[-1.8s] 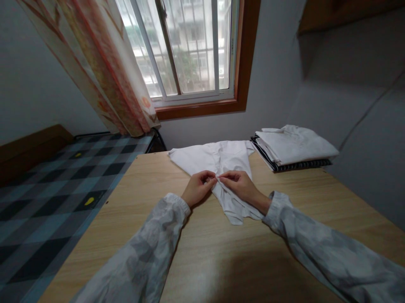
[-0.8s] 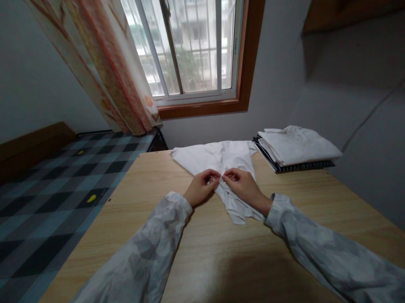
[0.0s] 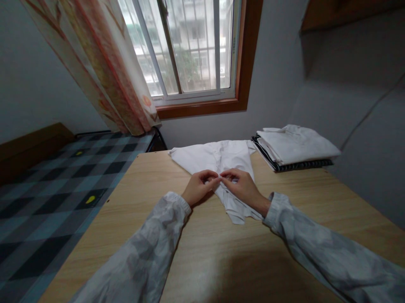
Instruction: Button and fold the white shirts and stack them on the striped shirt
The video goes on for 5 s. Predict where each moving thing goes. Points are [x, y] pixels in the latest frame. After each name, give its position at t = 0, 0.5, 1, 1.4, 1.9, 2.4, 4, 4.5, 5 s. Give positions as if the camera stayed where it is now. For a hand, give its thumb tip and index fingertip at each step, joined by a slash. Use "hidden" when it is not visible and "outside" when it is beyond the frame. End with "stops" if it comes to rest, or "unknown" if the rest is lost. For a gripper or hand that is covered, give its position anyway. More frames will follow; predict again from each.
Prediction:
white button-up shirt: [223, 167] [223, 167] [224, 168] [223, 168] [223, 168] [223, 168] [226, 170] [225, 170] [209, 187]
right hand: [221, 178]/[220, 177] [220, 177]/[222, 175] [218, 180]/[216, 180] [221, 181]/[218, 179] [221, 183]/[219, 183] [222, 180]/[219, 180] [250, 178]/[248, 177] [247, 183]/[251, 182] [242, 163]/[249, 160]

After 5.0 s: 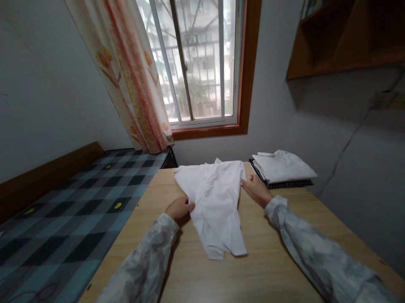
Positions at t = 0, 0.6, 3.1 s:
white button-up shirt: [214, 199] [201, 194] [199, 194]
right hand: [242, 180]/[248, 178] [228, 196]/[227, 195] [224, 191]/[221, 180]

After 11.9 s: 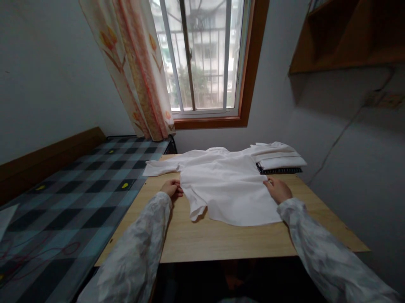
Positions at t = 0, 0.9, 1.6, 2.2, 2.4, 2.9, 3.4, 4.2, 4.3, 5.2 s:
white button-up shirt: [223, 182] [221, 190] [219, 184] [219, 184] [219, 184] [219, 184] [222, 181] stops
left hand: [187, 184]/[184, 184] [175, 196]/[174, 193] [206, 173]/[201, 164] [200, 183]/[199, 171] [192, 196]/[194, 181] [186, 214]/[187, 204] [187, 209]/[183, 208] [180, 213]/[180, 211] [178, 212]/[178, 211] [176, 207]/[174, 210]
right hand: [264, 182]/[264, 182] [260, 188]/[263, 177] [229, 172]/[232, 163] [236, 174]/[235, 165] [242, 182]/[240, 172] [260, 196]/[257, 185] [264, 198]/[261, 189] [280, 217]/[272, 211] [282, 212]/[275, 207] [281, 206]/[271, 201]

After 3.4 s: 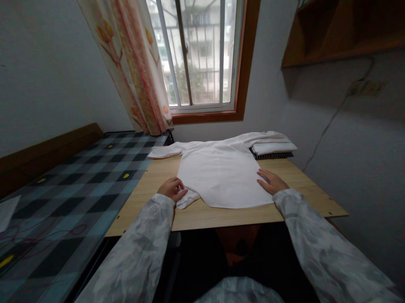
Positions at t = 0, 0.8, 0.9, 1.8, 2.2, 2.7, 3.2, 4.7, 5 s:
left hand: [187, 190]/[183, 190] [180, 193]/[180, 192] [178, 192]/[178, 192] [176, 187]/[175, 191] [185, 203]/[193, 190] [204, 181]/[195, 187] [210, 195]/[220, 186] [198, 190]/[196, 190] [207, 211]/[211, 191]
right hand: [258, 180]/[256, 173] [272, 194]/[265, 190] [274, 189]/[268, 186] [273, 184]/[264, 181] [273, 182]/[265, 182] [263, 183]/[261, 180] [264, 179]/[266, 184] [266, 190]/[266, 192] [238, 197]/[234, 178]

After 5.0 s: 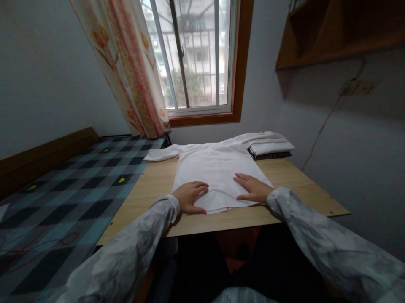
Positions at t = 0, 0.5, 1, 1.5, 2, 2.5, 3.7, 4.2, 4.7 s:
white button-up shirt: [216, 172] [217, 172] [216, 172] [217, 172] [217, 172] [216, 174] [215, 178] [220, 180] hidden
left hand: [205, 215]/[209, 193] [195, 204]/[186, 210] [192, 214]/[180, 217] [206, 184]/[205, 171] [185, 187]/[182, 177] [183, 163]/[178, 166] [176, 171]/[173, 177] [198, 170]/[197, 162] [198, 170]/[196, 162]
right hand: [237, 198]/[233, 179] [246, 193]/[239, 179] [251, 198]/[247, 179] [231, 180]/[230, 167] [249, 177]/[248, 167] [247, 160]/[251, 161] [252, 167]/[254, 174] [255, 147]/[260, 153] unknown

